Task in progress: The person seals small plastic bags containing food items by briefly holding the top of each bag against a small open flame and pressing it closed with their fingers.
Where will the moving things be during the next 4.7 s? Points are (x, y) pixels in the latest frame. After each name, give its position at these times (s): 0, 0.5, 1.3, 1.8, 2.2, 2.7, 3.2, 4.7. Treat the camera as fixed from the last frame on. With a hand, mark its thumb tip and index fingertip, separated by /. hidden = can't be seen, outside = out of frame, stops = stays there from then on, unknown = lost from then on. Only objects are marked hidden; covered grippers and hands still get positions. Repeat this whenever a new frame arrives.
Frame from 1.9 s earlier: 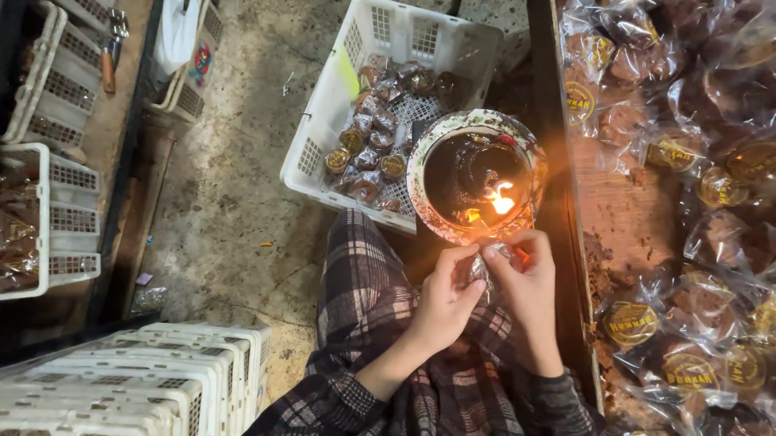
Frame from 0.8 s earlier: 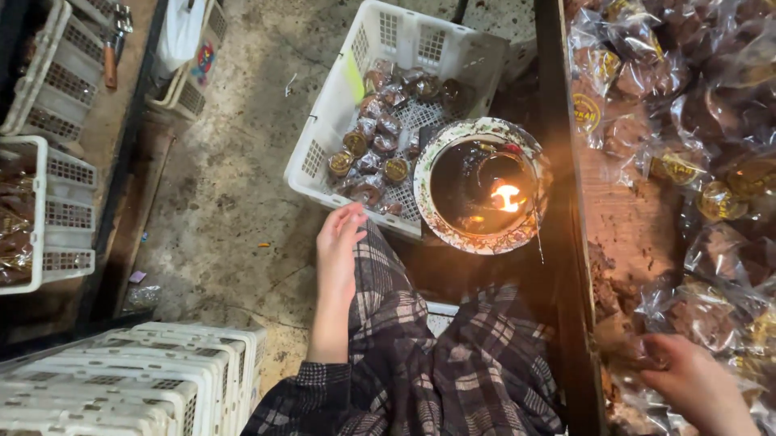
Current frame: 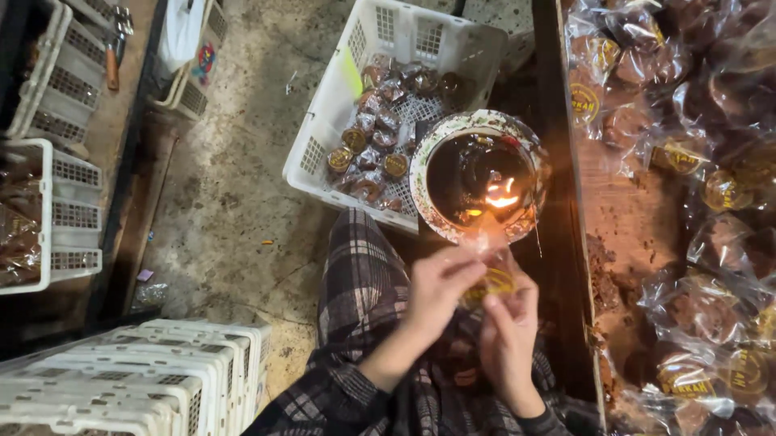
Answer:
small clear bag of brown food with gold label: (487, 281) (465, 289) (479, 286) (473, 302) (464, 298) (482, 251) (490, 251) hidden
small clear bag of brown food with gold label: (626, 125) (626, 125) (626, 125) (626, 125) (626, 125) (626, 125) (626, 125) (492, 274)
left hand: (481, 273)/(483, 260) (447, 247)/(448, 263) (473, 276)/(469, 274) (471, 280)/(475, 291) (470, 265)/(436, 213) (456, 258)/(461, 259) (489, 273)/(472, 232) (494, 308)/(497, 271)
right hand: (486, 302)/(503, 275) (503, 286)/(513, 274) (509, 286)/(526, 287) (491, 293)/(489, 284) (464, 294)/(463, 290) (491, 213)/(499, 219) (492, 258)/(505, 273) (493, 304)/(501, 249)

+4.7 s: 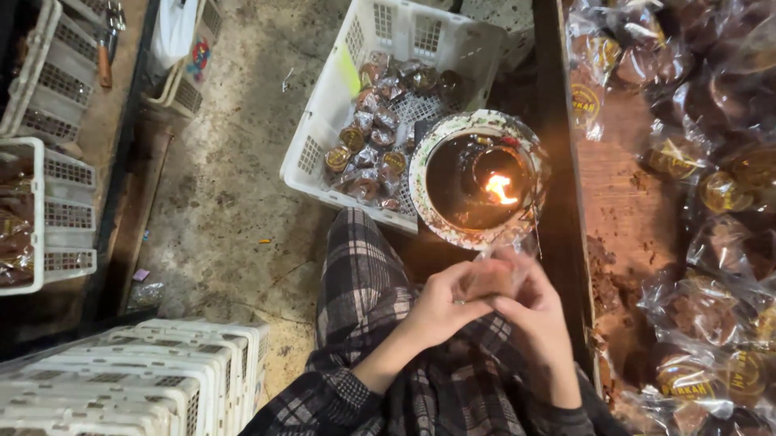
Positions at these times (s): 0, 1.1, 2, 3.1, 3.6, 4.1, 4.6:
small clear bag of brown food with gold label: (491, 277) (466, 276) (486, 249) hidden hidden hidden hidden
small clear bag of brown food with gold label: (674, 157) (674, 157) (674, 157) (670, 156) (499, 241) (479, 277) (462, 273)
left hand: (493, 309)/(496, 273) (468, 263)/(470, 251) (485, 268)/(470, 239) (369, 165)/(369, 153) (494, 275)/(491, 236) (470, 287)/(466, 262) (461, 278)/(456, 244)
right hand: (492, 305)/(500, 250) (466, 285)/(462, 280) (478, 248)/(495, 256) (643, 160)/(685, 150) (492, 265)/(515, 222) (513, 297)/(534, 304) (583, 274)/(683, 204)

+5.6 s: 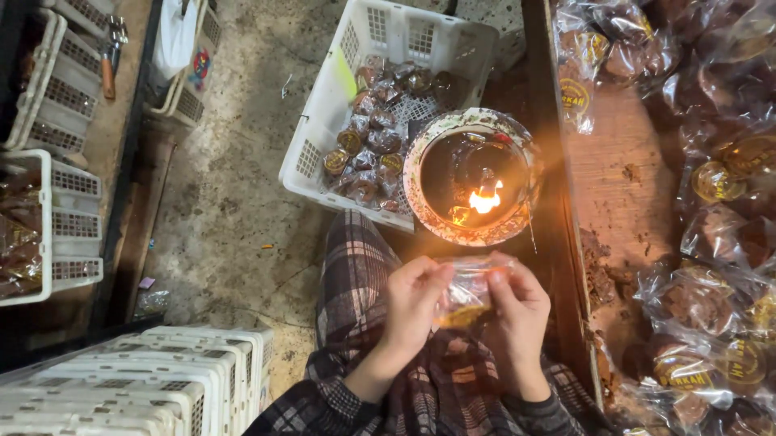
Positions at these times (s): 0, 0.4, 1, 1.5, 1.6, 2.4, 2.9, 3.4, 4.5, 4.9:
small clear bag of brown food with gold label: (464, 302) (441, 300) (474, 255) (473, 272) (472, 264) hidden hidden hidden hidden hidden
small clear bag of brown food with gold label: (696, 302) (696, 302) (696, 302) (696, 302) (696, 302) (716, 326) (463, 277) (475, 275) (465, 303) (461, 280)
left hand: (450, 272)/(450, 284) (444, 261)/(445, 262) (445, 244)/(467, 263) (480, 284)/(470, 255) (465, 275)/(451, 246) (387, 214)/(379, 189) (475, 277)/(469, 246) (464, 299)/(459, 239) (456, 266)/(457, 269) (444, 243)/(444, 233)
right hand: (494, 278)/(493, 259) (444, 291)/(440, 284) (474, 229)/(482, 248) (488, 242)/(523, 230) (531, 243)/(547, 227) (718, 329)/(758, 317) (497, 282)/(505, 251) (495, 301)/(524, 225) (498, 277)/(517, 264) (469, 259)/(469, 268)

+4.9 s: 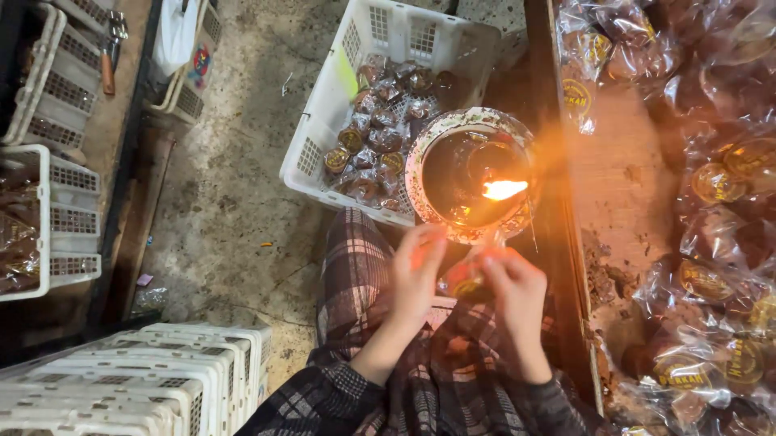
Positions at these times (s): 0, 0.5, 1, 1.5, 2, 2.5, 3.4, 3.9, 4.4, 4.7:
small clear bag of brown food with gold label: (464, 277) (471, 241) (488, 256) (414, 87) hidden hidden hidden hidden hidden hidden
small clear bag of brown food with gold label: (703, 282) (703, 282) (703, 282) (697, 289) (693, 292) (605, 251) (475, 296) (470, 304) (482, 307) (474, 294)
left hand: (448, 241)/(448, 231) (445, 243)/(469, 260) (485, 287)/(477, 246) (415, 122)/(382, 84) (356, 200)/(348, 180) (464, 251)/(466, 230) (480, 272)/(476, 269) (472, 282)/(468, 279) (467, 297)/(459, 284) (473, 301)/(450, 262)
right hand: (472, 257)/(472, 266) (481, 209)/(487, 216) (480, 249)/(506, 251) (684, 258)/(727, 241) (658, 268)/(702, 267) (600, 260)/(608, 228) (497, 285)/(472, 265) (481, 316)/(483, 282) (490, 321)/(493, 293) (479, 319)/(495, 293)

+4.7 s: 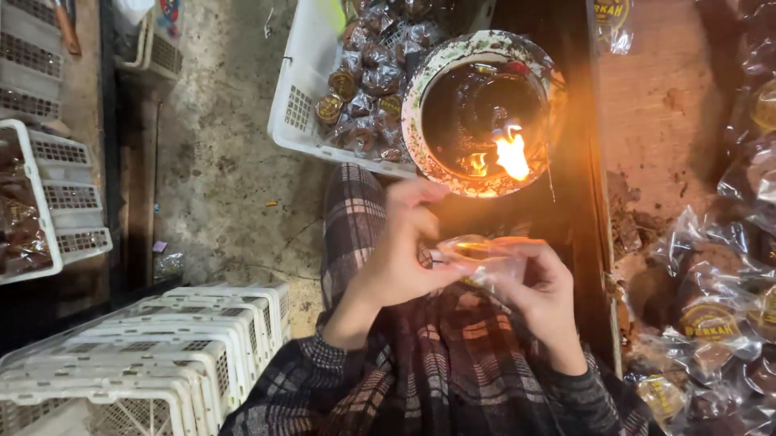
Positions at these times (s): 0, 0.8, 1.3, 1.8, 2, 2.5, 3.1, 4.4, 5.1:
small clear bag of brown food with gold label: (475, 258) (470, 281) (489, 204) (485, 219) (490, 230) (365, 103) hidden hidden hidden
small clear bag of brown food with gold label: (765, 107) (765, 107) (765, 107) (765, 107) (765, 107) (765, 107) outside (474, 263) (480, 244)
left hand: (473, 267)/(446, 228) (490, 246)/(481, 254) (452, 216)/(459, 212) (485, 232)/(477, 198) (490, 258)/(488, 201) (379, 134)/(335, 100) (339, 195)/(317, 164) (478, 274)/(482, 225) (469, 232)/(471, 239)
right hand: (484, 282)/(500, 255) (478, 258)/(473, 248) (488, 165)/(497, 169) (483, 218)/(503, 232) (479, 220)/(514, 213) (739, 132)/(753, 126) (772, 126)/(774, 114) (477, 273)/(477, 230) (517, 238)/(499, 229)

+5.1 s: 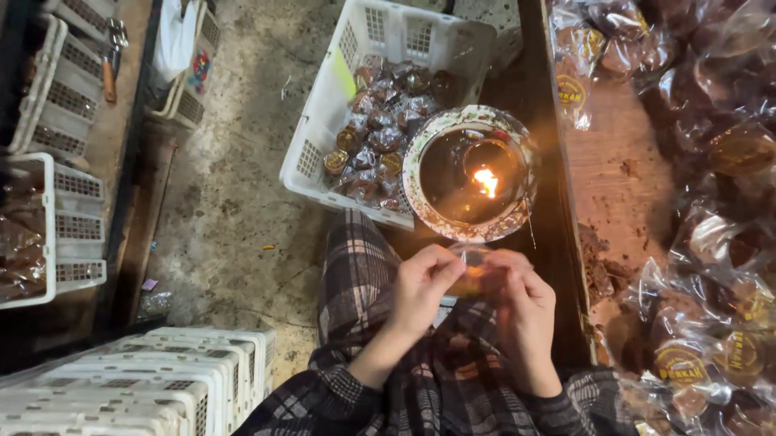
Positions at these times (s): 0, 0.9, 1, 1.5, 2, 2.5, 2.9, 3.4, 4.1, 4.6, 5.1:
small clear bag of brown food with gold label: (473, 274) (480, 240) (477, 246) (478, 233) (361, 168) (390, 90) stops
small clear bag of brown food with gold label: (712, 236) (712, 236) (712, 236) (712, 236) (712, 236) (710, 227) (723, 240) (476, 277) (466, 286) (452, 270) (467, 249)
left hand: (461, 266)/(462, 273) (453, 258)/(457, 255) (450, 254)/(461, 263) (474, 263)/(466, 254) (372, 203)/(356, 192) (354, 200)/(353, 185) (405, 235)/(409, 224) (450, 252)/(447, 242) (456, 263)/(458, 274) (445, 244)/(442, 229) (443, 243)/(471, 264)
right hand: (505, 274)/(488, 265) (490, 202)/(493, 211) (485, 205)/(489, 215) (476, 249)/(493, 268) (657, 223)/(673, 220) (662, 235)/(734, 212) (710, 254)/(743, 242) (490, 287)/(503, 259) (486, 275)/(493, 264) (461, 267)/(463, 281) (481, 215)/(490, 220)

